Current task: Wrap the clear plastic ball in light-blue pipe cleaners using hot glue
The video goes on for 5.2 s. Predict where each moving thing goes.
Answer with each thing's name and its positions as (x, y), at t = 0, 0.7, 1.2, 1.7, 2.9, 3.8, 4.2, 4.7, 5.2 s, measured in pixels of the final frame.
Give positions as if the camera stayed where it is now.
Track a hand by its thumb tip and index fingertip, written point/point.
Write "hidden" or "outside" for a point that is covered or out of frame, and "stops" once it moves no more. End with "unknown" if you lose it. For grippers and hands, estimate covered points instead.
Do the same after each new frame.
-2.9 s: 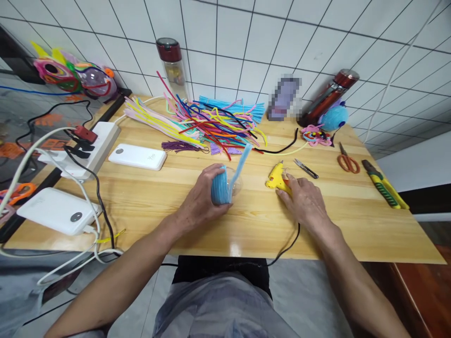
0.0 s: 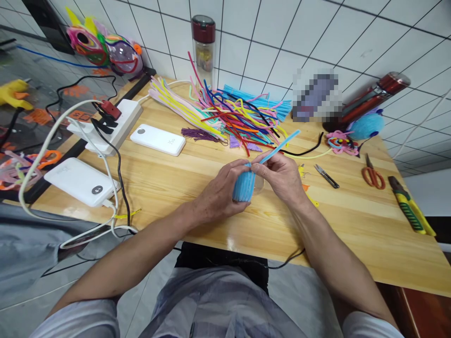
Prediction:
light-blue pipe cleaner: (271, 154) (268, 154) (269, 154) (266, 155) (263, 160) (260, 163) (259, 165) (257, 167) (255, 169)

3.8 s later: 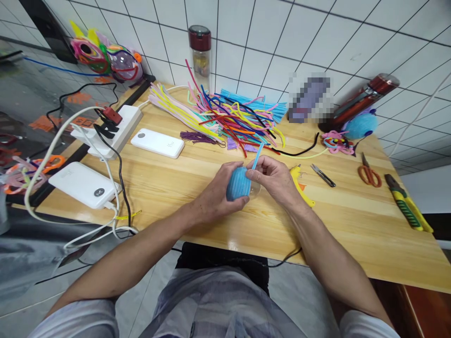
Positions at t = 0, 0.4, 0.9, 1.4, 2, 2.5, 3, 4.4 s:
light-blue pipe cleaner: (255, 163) (254, 165) (253, 168) (251, 169) (250, 170) (249, 171) stops

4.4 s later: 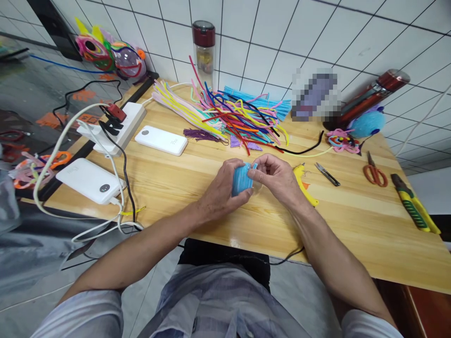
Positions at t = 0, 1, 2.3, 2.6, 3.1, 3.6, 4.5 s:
light-blue pipe cleaner: (254, 172) (257, 182) (255, 181) (255, 182) stops
right hand: (244, 171)/(252, 170) (293, 190)/(302, 180) (307, 194)/(295, 201) (303, 196)/(286, 196) (302, 197)/(294, 204) (302, 194)/(288, 199) (304, 194)/(289, 200)

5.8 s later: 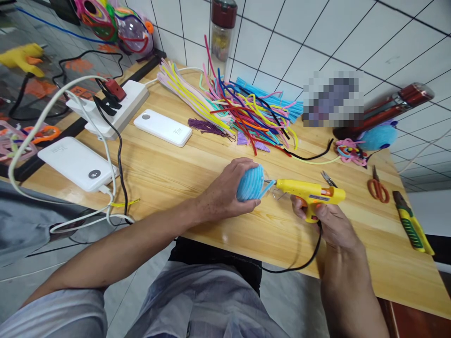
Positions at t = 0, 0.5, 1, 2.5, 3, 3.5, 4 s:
right hand: (320, 206)/(298, 208) (319, 209)/(308, 217) (318, 209)/(309, 218) (318, 205)/(299, 207) stops

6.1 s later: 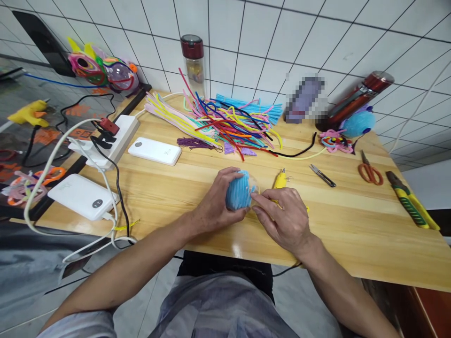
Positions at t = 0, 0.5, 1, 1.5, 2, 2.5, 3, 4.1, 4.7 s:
left hand: (247, 208)/(246, 177) (249, 209)/(247, 178) (247, 208)/(247, 178) (248, 208)/(246, 178) (249, 207)/(247, 178) (247, 208)/(247, 178) (248, 207)/(247, 178) (242, 204)/(240, 174) (239, 203)/(242, 175)
right hand: (257, 204)/(250, 196) (255, 205)/(249, 194) (254, 205)/(248, 194) (253, 205)/(249, 194) (253, 204)/(246, 193) (254, 203)/(247, 194) (253, 203)/(245, 194) (286, 185)/(285, 180) (321, 177)/(324, 174)

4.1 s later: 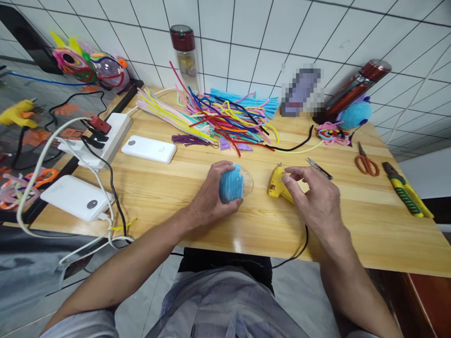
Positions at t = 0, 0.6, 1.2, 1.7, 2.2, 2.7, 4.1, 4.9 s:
small black thread snips: (320, 169) (319, 167) (305, 173) (319, 163) (267, 178) (257, 186) stops
left hand: (239, 199)/(236, 170) (236, 198)/(238, 171) (235, 199)/(238, 171) (236, 201)/(241, 172) (235, 199)/(238, 169) (237, 201)/(240, 170) (236, 201)/(243, 169) (235, 199)/(248, 184)
right hand: (283, 179)/(282, 174) (319, 171)/(322, 167) (319, 164)/(318, 164) (318, 170)/(318, 168) (267, 183)/(261, 175) (260, 189)/(255, 187) (258, 185)/(253, 183) (258, 184)/(253, 182)

